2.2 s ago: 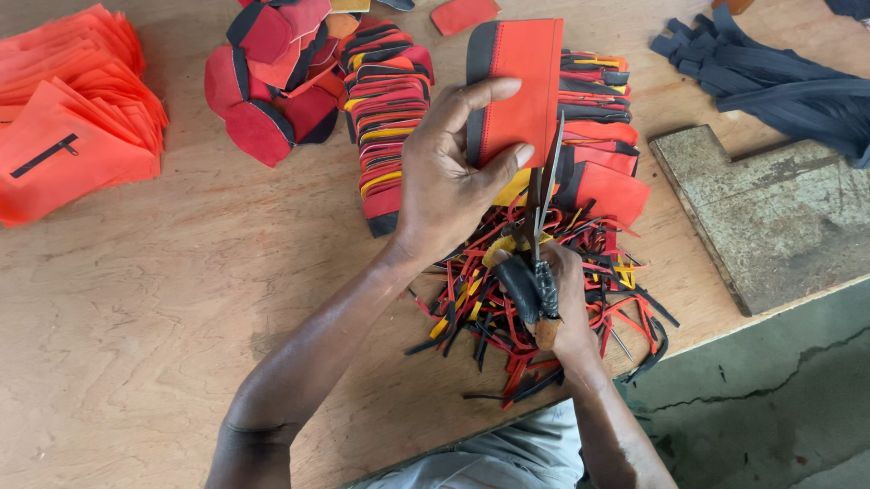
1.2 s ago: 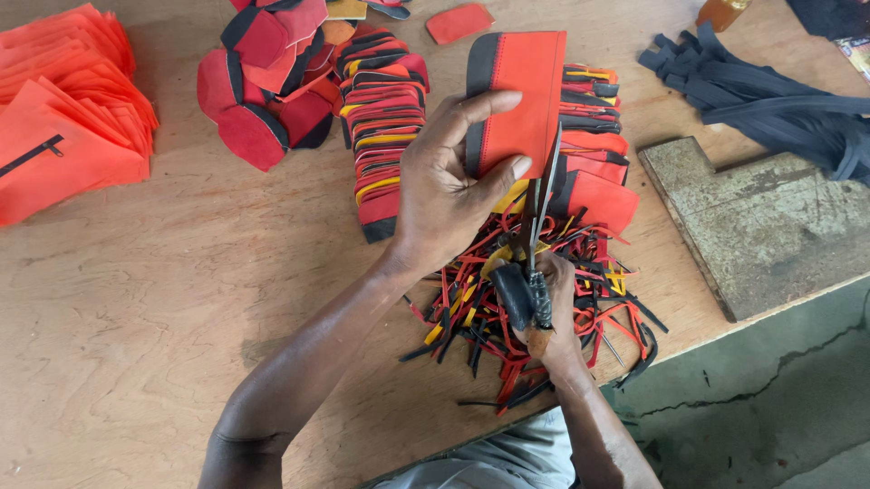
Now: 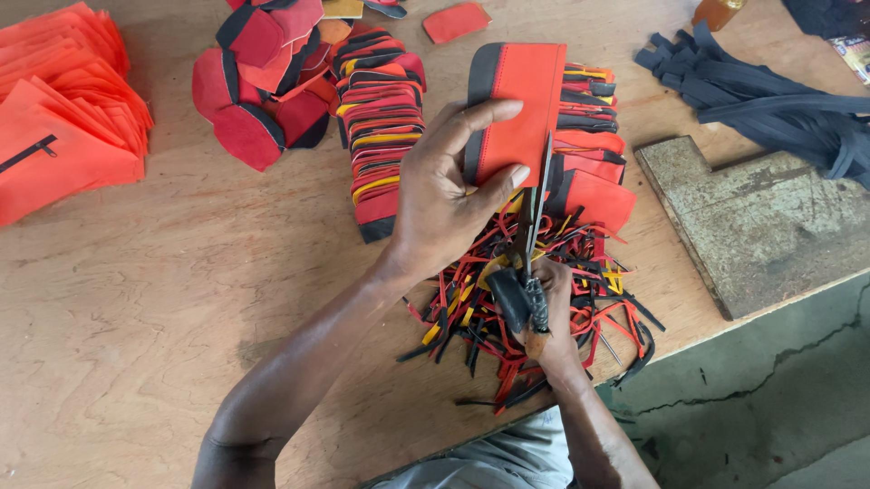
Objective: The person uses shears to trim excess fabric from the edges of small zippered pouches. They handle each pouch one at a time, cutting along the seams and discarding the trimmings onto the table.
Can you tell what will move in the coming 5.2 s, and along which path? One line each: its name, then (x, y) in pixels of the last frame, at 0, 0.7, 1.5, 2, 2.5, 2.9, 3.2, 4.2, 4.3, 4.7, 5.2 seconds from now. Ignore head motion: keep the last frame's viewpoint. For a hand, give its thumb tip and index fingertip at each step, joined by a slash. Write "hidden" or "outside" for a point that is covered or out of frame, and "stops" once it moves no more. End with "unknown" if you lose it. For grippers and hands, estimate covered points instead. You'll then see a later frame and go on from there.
large metal shears: (526, 244) (540, 237) (527, 247) (531, 245) (529, 248) (538, 248) (536, 251) (557, 250) (574, 254) (580, 273) (585, 280)
orange pouch with black trim: (515, 115) (527, 135) (508, 149) (520, 152) (516, 157) (528, 173) (532, 174) (586, 209) (565, 197) (420, 211) (390, 208)
left hand: (522, 167)/(513, 102) (530, 192)/(523, 124) (520, 175)/(524, 113) (530, 181)/(534, 116) (523, 186)/(530, 120) (531, 199)/(539, 136) (532, 203)/(540, 140) (551, 231)/(577, 168) (527, 206)/(541, 140) (408, 225)/(430, 177) (450, 222)/(470, 184)
right hand: (494, 279)/(497, 278) (502, 260)/(514, 272) (487, 262)/(494, 276) (495, 271)/(512, 273) (490, 270)/(500, 280) (501, 268)/(513, 276) (497, 288)/(543, 258) (535, 280)/(545, 268) (543, 275)/(541, 276) (544, 291)/(551, 290) (549, 299)/(548, 293)

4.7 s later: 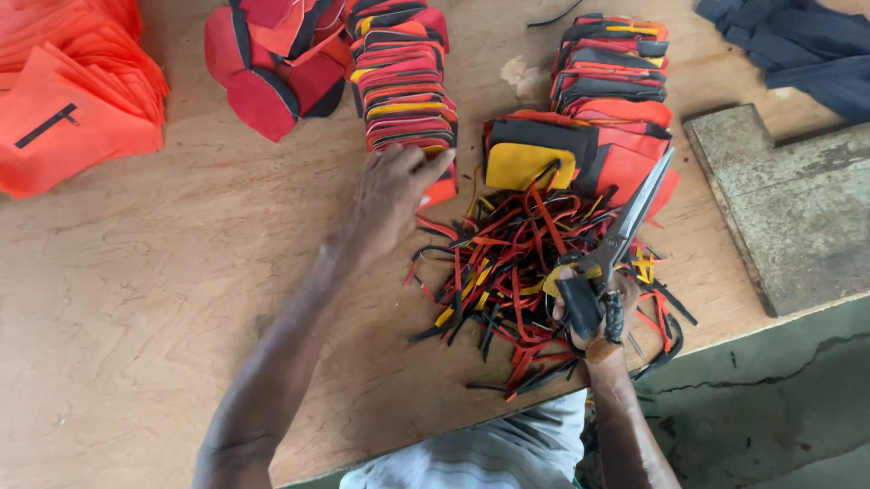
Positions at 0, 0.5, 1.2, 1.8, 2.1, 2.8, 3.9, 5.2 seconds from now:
large metal shears: (609, 254) (614, 263) (612, 260) (594, 251) (582, 262) (588, 264) (571, 236) (547, 217)
orange pouch with black trim: (435, 190) (401, 190) stops
yellow fabric piece: (529, 167) (529, 167) (531, 155) (535, 124) outside outside stops
black pouch with orange trim: (546, 137) (546, 137) (546, 137) (546, 137) (546, 137) (556, 143) (527, 88) hidden
left hand: (427, 199)/(451, 148) (471, 197)/(493, 157) (517, 156)/(521, 134) (516, 142)/(521, 101) outside (523, 198)/(539, 149) (547, 140)/(546, 115) (538, 130)/(533, 99)
right hand: (568, 271)/(576, 270) (572, 281)/(571, 274) (568, 274)/(571, 279) (560, 268)/(558, 272) (551, 273)/(550, 286) (550, 278)/(554, 284) (527, 264)/(532, 270) (510, 248)/(508, 262)

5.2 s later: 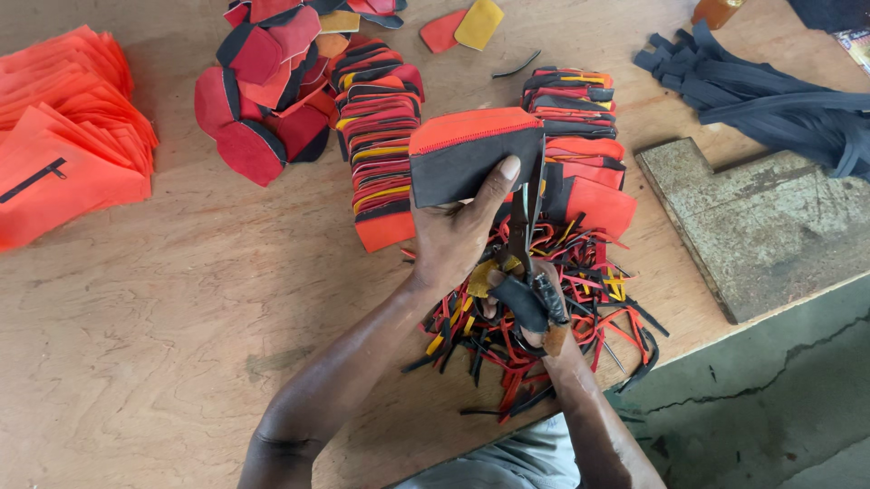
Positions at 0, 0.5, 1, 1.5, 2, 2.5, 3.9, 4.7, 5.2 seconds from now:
large metal shears: (523, 244) (521, 247) (518, 250) (523, 251) (524, 251) (542, 239) (558, 234) (560, 227) (555, 235)
black pouch with orange trim: (474, 156) (479, 154) (475, 151) (485, 152) (487, 155) (503, 164) (536, 179) (542, 171) (527, 174)
left hand: (510, 166)/(503, 140) (507, 165)/(504, 147) (504, 161)/(502, 144) (509, 168)/(505, 144) (512, 170)/(500, 135) (526, 178)/(525, 151) (538, 196)/(541, 180) (532, 193)/(537, 175) (521, 200)/(535, 156)
right hand: (492, 275)/(491, 289) (486, 274)/(488, 286) (485, 275)/(489, 286) (492, 283)/(500, 291) (492, 292)/(499, 293) (505, 257)/(513, 267) (517, 245)/(521, 251) (528, 245)/(529, 256) (523, 263)/(547, 275)

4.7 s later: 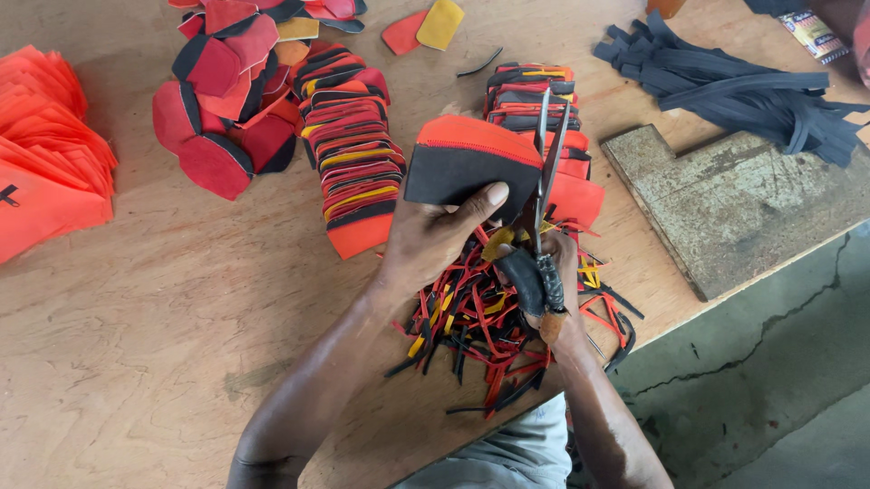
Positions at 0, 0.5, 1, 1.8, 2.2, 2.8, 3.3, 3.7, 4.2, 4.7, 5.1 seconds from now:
large metal shears: (533, 220) (530, 228) (530, 243) (523, 239) (525, 243) (524, 250) (513, 259) (515, 257) (522, 255) (521, 257) (530, 241)
black pouch with orange trim: (474, 167) (467, 167) (461, 158) (478, 148) (482, 152) (483, 156) (469, 178) (478, 195) (484, 202) (486, 203) (492, 223)
left hand: (501, 189)/(504, 171) (490, 196)/(501, 152) (486, 186)/(491, 167) (502, 190)/(489, 183) (501, 195)/(490, 182) (499, 200)/(495, 190) (483, 170)/(484, 153) (484, 177)/(483, 154) (490, 179)/(491, 162) (489, 179)/(495, 163) (499, 190)/(502, 173)
right hand: (503, 240)/(505, 251) (501, 259)/(526, 268) (496, 283)/(491, 275) (482, 269)/(486, 251) (496, 267)/(511, 263) (495, 275)/(511, 276) (485, 290)/(498, 298) (478, 275)/(488, 279) (487, 277)/(501, 283) (490, 292)/(502, 292) (494, 269)/(501, 250)

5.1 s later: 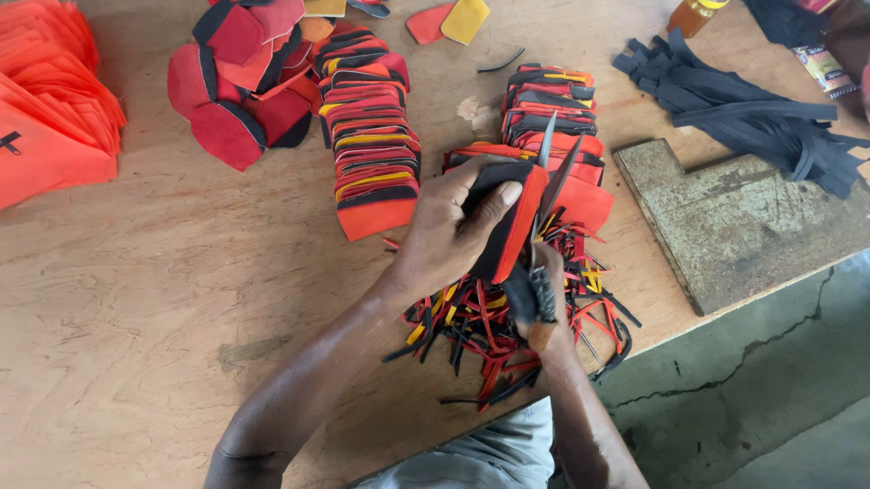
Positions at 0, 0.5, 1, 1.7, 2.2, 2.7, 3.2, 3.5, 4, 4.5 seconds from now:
large metal shears: (534, 242) (538, 235) (542, 235) (536, 243) (527, 240) (527, 239) (503, 258) (504, 266) (503, 277) (500, 278)
black pouch with orange trim: (504, 217) (507, 212) (504, 203) (486, 195) (485, 196) (485, 190) (456, 197) (456, 207) (457, 214) (454, 220)
left hand: (515, 185)/(519, 169) (523, 181)/(528, 170) (532, 181)/(537, 171) (517, 185)/(496, 181) (518, 183)/(511, 172) (523, 184)/(512, 183) (486, 196)/(480, 182) (486, 201)/(483, 188) (494, 202)/(475, 200) (496, 201)/(461, 199)
right hand: (497, 266)/(505, 248) (504, 256)/(514, 241) (508, 257)/(517, 266) (504, 274)/(514, 289) (494, 269)/(506, 273) (490, 263)/(495, 275) (491, 285)/(484, 293) (474, 299)/(481, 307) (501, 295)/(488, 308) (476, 311)/(505, 298)

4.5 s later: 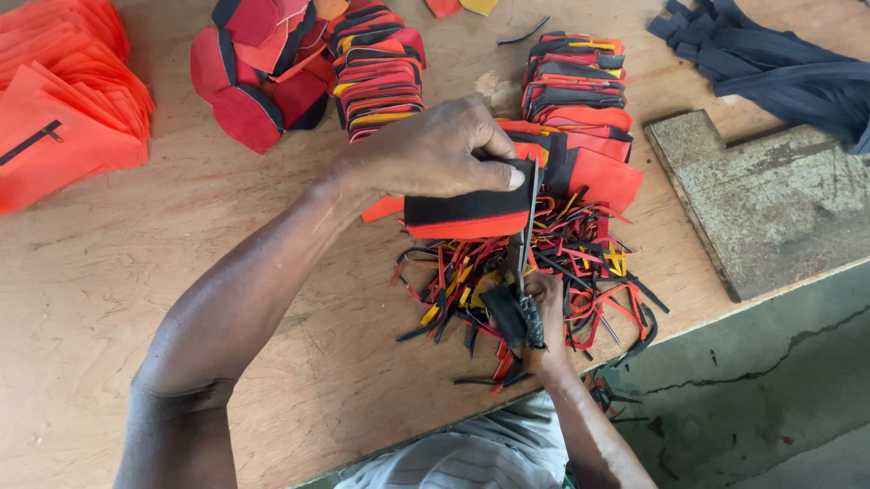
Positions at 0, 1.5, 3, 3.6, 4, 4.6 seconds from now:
large metal shears: (521, 261) (510, 235) (522, 234) (527, 236) (529, 231) (540, 228)
black pouch with orange trim: (469, 200) (478, 83) (498, 103) (503, 105) (512, 115) (528, 127)
left hand: (513, 180)/(476, 179) (495, 137)/(492, 78) (512, 157)/(510, 94) (515, 159)/(513, 98) (519, 171)/(523, 108) (530, 185)/(539, 122)
right hand: (496, 293)/(526, 281) (477, 269)/(481, 264) (493, 271)/(532, 250) (498, 286)/(534, 256) (496, 257)/(503, 268) (499, 260)/(509, 258)

